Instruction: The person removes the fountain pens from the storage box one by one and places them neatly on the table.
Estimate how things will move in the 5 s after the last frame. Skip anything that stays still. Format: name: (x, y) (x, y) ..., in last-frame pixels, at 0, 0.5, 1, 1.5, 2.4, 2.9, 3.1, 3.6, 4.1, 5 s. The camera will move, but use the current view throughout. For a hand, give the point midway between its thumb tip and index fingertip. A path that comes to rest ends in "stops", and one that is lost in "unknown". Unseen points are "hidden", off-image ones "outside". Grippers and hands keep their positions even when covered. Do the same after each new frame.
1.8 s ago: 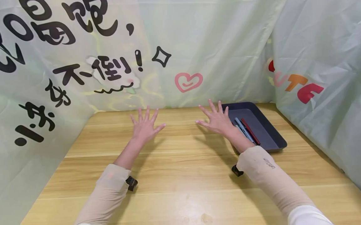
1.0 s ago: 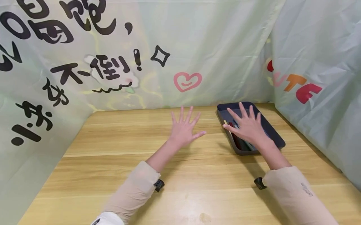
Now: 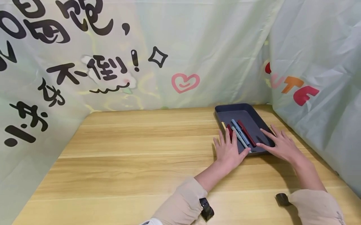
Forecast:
dark gray storage tray: (245, 129) (245, 129) (245, 129) (241, 130) (235, 131) (231, 132) (228, 132) (221, 133) (214, 134) (204, 134)
red fountain pen: (246, 133) (246, 133) (247, 133) (244, 134) (238, 136) (234, 136) (232, 136) (225, 137) (219, 138) (207, 139)
blue fountain pen: (240, 132) (240, 132) (240, 132) (237, 133) (232, 134) (228, 135) (226, 135) (220, 136) (212, 137) (201, 137)

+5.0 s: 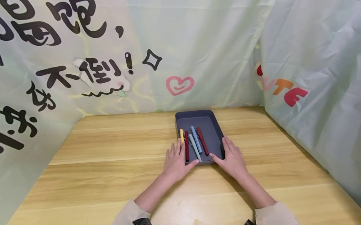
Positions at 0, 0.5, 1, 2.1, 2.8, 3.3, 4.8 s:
dark gray storage tray: (199, 136) (194, 137) (190, 137) (178, 137) (172, 138) (167, 141) (156, 143)
red fountain pen: (202, 141) (198, 142) (193, 141) (182, 142) (175, 144) (170, 145) (159, 148)
blue fountain pen: (197, 139) (193, 140) (187, 140) (176, 141) (169, 142) (164, 145) (154, 147)

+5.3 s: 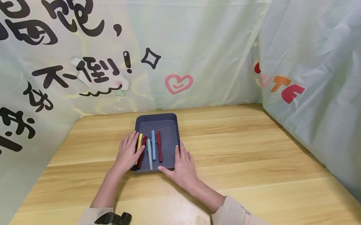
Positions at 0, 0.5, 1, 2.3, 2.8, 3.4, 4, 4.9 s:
red fountain pen: (159, 147) (159, 147) (159, 147) (160, 146) (160, 146) (162, 143) (169, 138) (185, 136)
right hand: (171, 157) (170, 153) (162, 147) (160, 150) (160, 152) (162, 149) (170, 145) (186, 141)

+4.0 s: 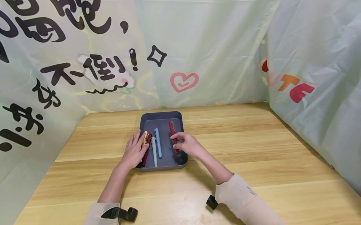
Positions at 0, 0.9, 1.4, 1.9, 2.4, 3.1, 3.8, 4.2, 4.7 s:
red fountain pen: (174, 137) (191, 135) (192, 137) stops
right hand: (175, 143) (192, 140) (194, 141) stops

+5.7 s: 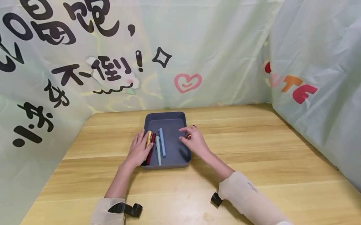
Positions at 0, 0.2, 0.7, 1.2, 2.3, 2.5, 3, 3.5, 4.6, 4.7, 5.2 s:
blue fountain pen: (162, 142) (162, 142) (162, 142) (164, 141) (165, 141) (165, 140) (168, 136) (177, 131) (197, 133) (198, 133) (203, 134)
right hand: (182, 136) (173, 139) (163, 146) (166, 148) (168, 148) (168, 148) (170, 143) (180, 140) (200, 140) (201, 140) (206, 140)

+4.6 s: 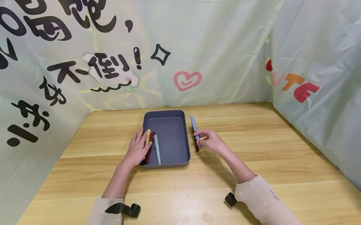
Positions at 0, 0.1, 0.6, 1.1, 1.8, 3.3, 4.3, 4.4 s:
blue fountain pen: (196, 132) (198, 132) (203, 133) (204, 136) (203, 137) (203, 136) stops
right hand: (199, 139) (200, 139) (205, 140) (207, 140) (206, 141) (205, 141) (202, 137) (198, 136)

